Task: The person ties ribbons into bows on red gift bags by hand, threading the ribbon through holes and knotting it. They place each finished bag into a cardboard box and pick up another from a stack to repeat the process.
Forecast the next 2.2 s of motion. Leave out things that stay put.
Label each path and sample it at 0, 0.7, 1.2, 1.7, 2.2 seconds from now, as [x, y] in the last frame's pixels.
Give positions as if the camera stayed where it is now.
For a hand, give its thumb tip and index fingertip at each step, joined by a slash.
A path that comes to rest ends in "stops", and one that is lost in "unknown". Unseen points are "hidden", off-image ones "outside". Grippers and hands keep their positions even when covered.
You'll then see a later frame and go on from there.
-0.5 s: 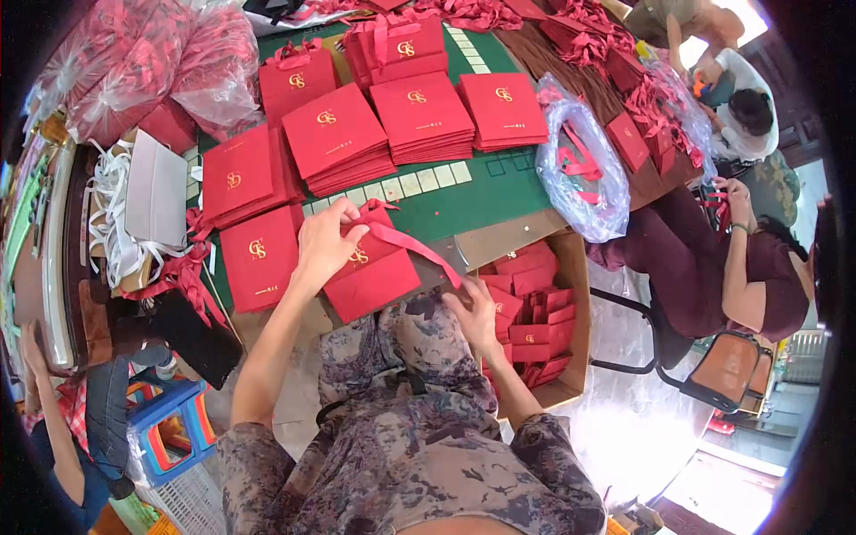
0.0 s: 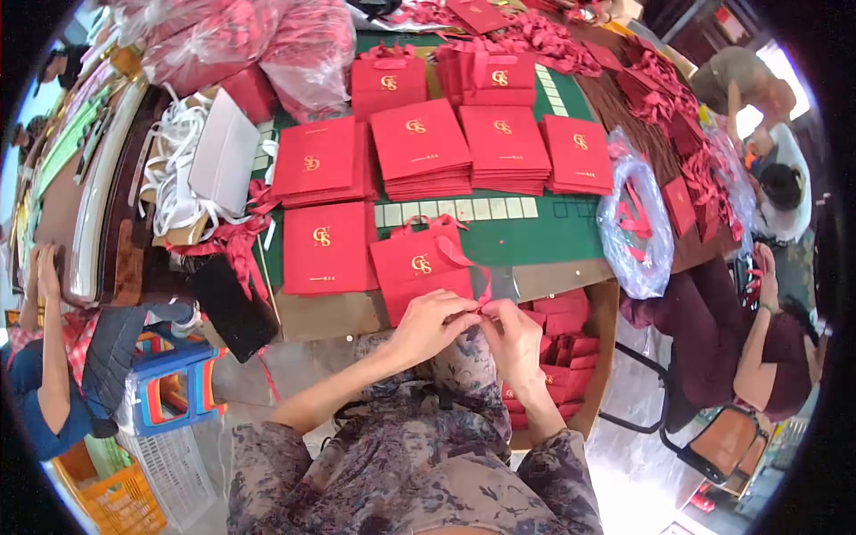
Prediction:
red gift bag with gold logo: [421, 272] [421, 273] [426, 279] [433, 286] [436, 284]
red satin ribbon: [468, 265] [446, 244] [462, 256] [466, 262] [459, 259]
left hand: [473, 321]/[476, 306] [393, 264]/[392, 239] [391, 261]/[394, 253] [396, 268]/[401, 261] [403, 271]/[409, 263]
right hand: [482, 319]/[486, 306] [425, 268]/[427, 258] [425, 274]/[425, 264] [419, 283]/[425, 277] [420, 280]/[422, 275]

